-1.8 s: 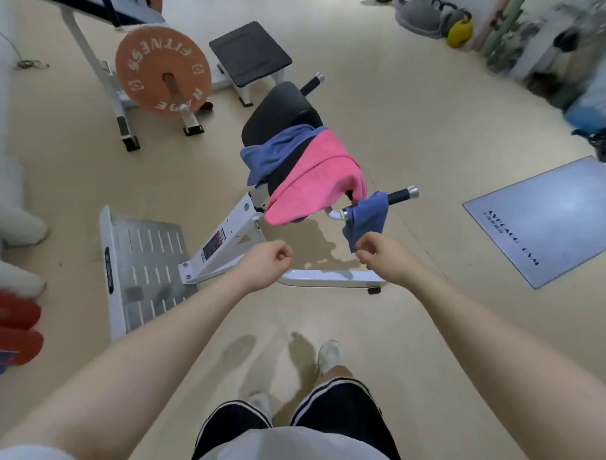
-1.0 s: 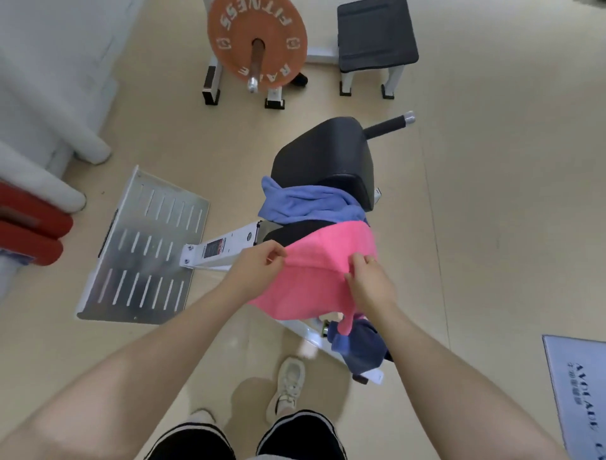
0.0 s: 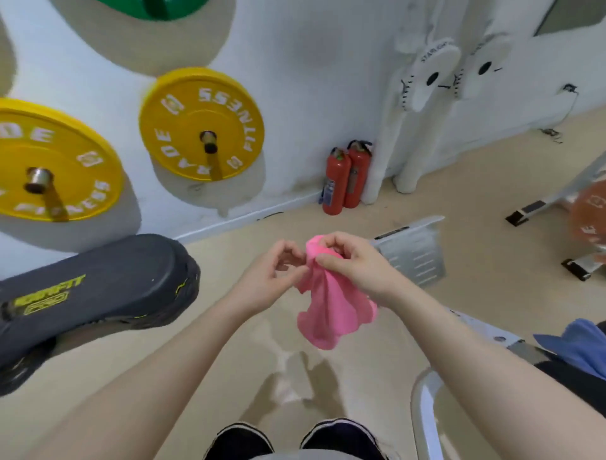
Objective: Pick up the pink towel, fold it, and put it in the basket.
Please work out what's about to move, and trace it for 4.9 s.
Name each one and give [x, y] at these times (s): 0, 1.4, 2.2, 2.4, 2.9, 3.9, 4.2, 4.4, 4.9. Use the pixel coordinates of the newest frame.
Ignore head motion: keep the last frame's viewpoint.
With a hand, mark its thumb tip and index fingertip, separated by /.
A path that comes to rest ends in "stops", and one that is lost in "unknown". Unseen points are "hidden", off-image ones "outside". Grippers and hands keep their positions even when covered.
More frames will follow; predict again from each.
pink towel: [331, 299] outside [3, 276] [39, 283] [107, 291] [127, 292] [125, 291] [115, 293] [118, 299]
left hand: [311, 270]/[307, 260] outside outside outside [66, 266]/[63, 268] [57, 315]/[56, 314] [68, 313]/[64, 312] [50, 306]/[42, 308] [37, 317]/[37, 313]
right hand: [316, 260]/[312, 254] outside outside [26, 242]/[27, 241] [110, 253]/[109, 256] [58, 300]/[56, 300] [58, 292]/[60, 291] [52, 280]/[53, 276] [59, 294]/[66, 291]

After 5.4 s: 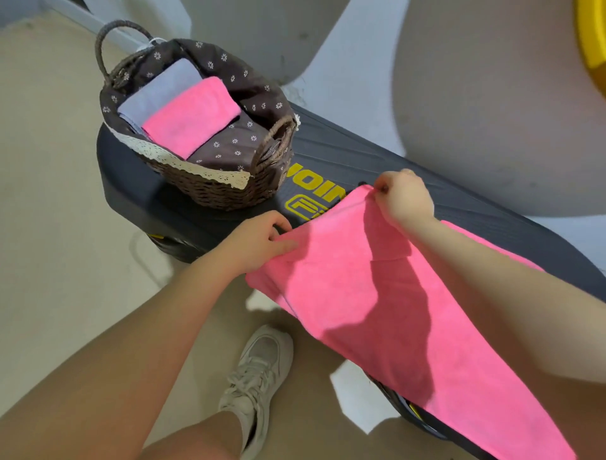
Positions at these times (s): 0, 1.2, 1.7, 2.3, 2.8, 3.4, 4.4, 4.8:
pink towel: [402, 318] [391, 293] [376, 269] [391, 275] [406, 282] [437, 304] [440, 303] [438, 298]
left hand: [297, 244]/[290, 235] [419, 255]/[420, 249] [492, 291]/[496, 250] [496, 305]/[504, 253] [503, 309]/[504, 256] [548, 422]/[575, 366] [596, 431]/[573, 418] [549, 400]/[543, 395]
right hand: [381, 188]/[374, 186] [523, 267]/[515, 257] [550, 306]/[539, 302] outside/[592, 313] outside outside [604, 353]/outside outside

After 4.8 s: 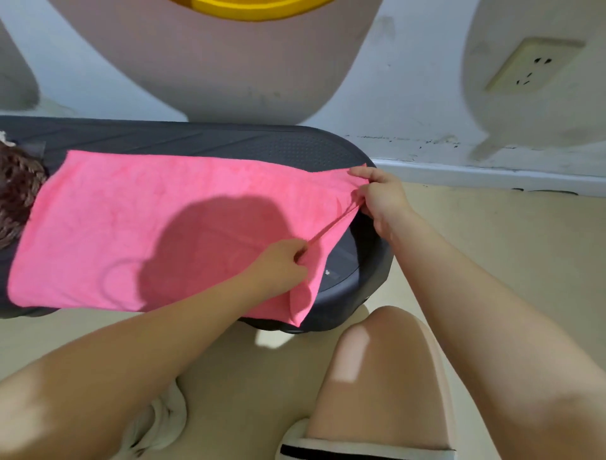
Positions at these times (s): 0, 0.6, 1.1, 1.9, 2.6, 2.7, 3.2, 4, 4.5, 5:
pink towel: [180, 232] [156, 237] [137, 239] [120, 241] [121, 239] [121, 239] [144, 245] [198, 195] [191, 189] [184, 183]
left hand: [301, 263]/[306, 261] [204, 264]/[220, 262] [61, 266]/[73, 262] [18, 255]/[24, 260] [20, 243]/[17, 243] [51, 222]/[63, 225] [101, 153]/[112, 147] [149, 98]/[154, 84] [138, 183]/[129, 151] [193, 262]/[188, 198]
right hand: [364, 200]/[347, 175] [239, 170]/[246, 131] [105, 163]/[109, 152] [77, 144]/[77, 151] [96, 150]/[114, 140] [125, 154]/[138, 143] [208, 167]/[220, 169] [265, 105]/[275, 93] [233, 194]/[257, 163] [222, 282]/[232, 249]

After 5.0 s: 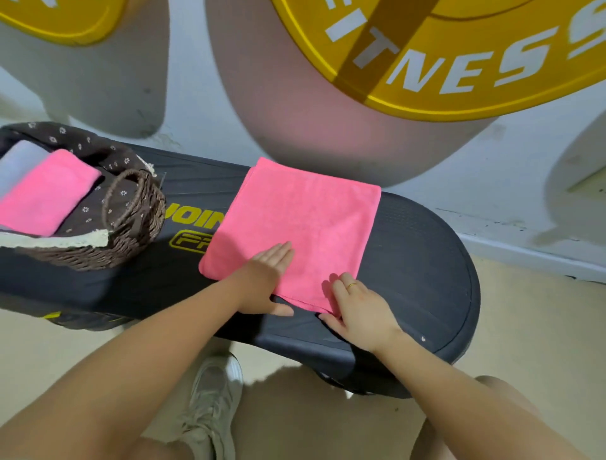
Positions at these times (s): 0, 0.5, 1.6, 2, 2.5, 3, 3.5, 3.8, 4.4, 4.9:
left hand: [294, 307]/[294, 245] [243, 279]/[266, 245] [220, 245]/[197, 248] [192, 239]/[193, 236] [221, 235]/[217, 241] [248, 200]/[235, 201] [257, 196]/[262, 186] [259, 176]/[247, 188] [301, 238]/[293, 221] [295, 212]/[291, 192]
right hand: [324, 333]/[334, 301] [347, 326]/[336, 307] [347, 332]/[336, 306] [345, 304]/[322, 294] [371, 272]/[357, 265] [376, 221]/[373, 225] [361, 206]/[368, 213] [373, 210]/[376, 212] [368, 248]/[377, 231] [291, 227]/[302, 203]

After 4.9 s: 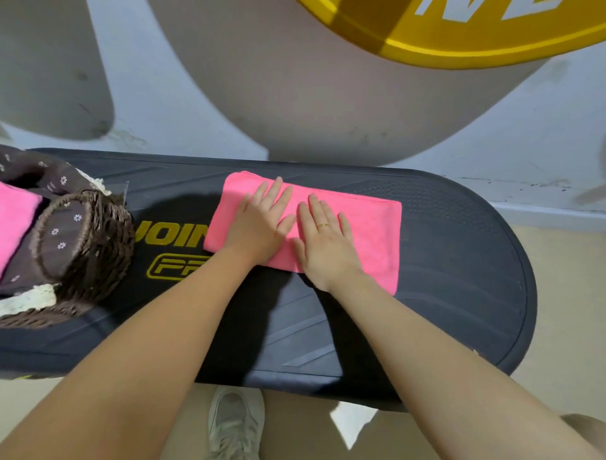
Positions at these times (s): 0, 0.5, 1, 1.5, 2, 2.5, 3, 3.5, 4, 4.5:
pink towel: [305, 230] [305, 230] [307, 230] [372, 245] [336, 242] [323, 240] [327, 243] [333, 241] [302, 230] [296, 233]
left hand: [296, 213]/[287, 186] [295, 217]/[267, 184] [359, 266]/[344, 209] [443, 279]/[419, 226] [316, 228]/[315, 214] [289, 221]/[295, 193] [329, 258]/[318, 216] [328, 257]/[331, 229] [300, 236]/[290, 207] [289, 235]/[286, 203]
right hand: [295, 234]/[303, 199] [368, 227]/[391, 195] [388, 243]/[399, 239] [438, 247]/[430, 210] [351, 252]/[337, 226] [320, 263]/[353, 212] [347, 240]/[362, 209] [360, 255]/[369, 243] [305, 250]/[302, 216] [289, 219]/[301, 189]

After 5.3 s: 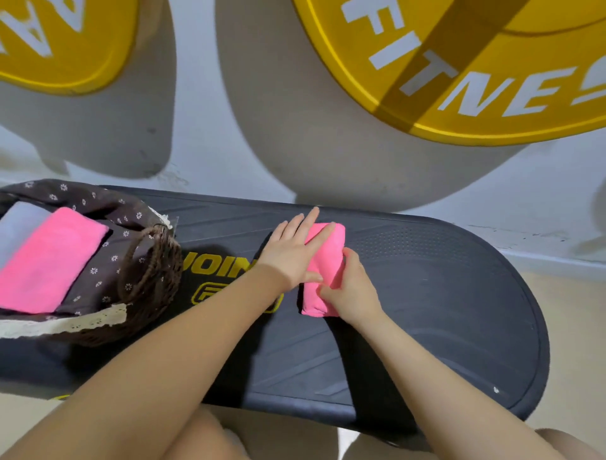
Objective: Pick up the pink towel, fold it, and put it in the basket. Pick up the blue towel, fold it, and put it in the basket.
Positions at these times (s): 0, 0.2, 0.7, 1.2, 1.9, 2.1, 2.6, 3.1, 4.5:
pink towel: [324, 268] [313, 266] [79, 216] [65, 256] [76, 247] [63, 253] [63, 256] [63, 256] hidden
left hand: [323, 273]/[331, 219] [308, 263]/[327, 207] [84, 236]/[55, 202] [56, 287]/[38, 250] [56, 272]/[36, 241] [72, 275]/[38, 234] [156, 199]/[170, 188] unknown
right hand: [321, 284]/[338, 248] [312, 273]/[304, 234] [110, 215]/[86, 175] [80, 241]/[87, 226] [77, 282]/[82, 238] [69, 252]/[70, 241] [223, 208]/[212, 211] unknown

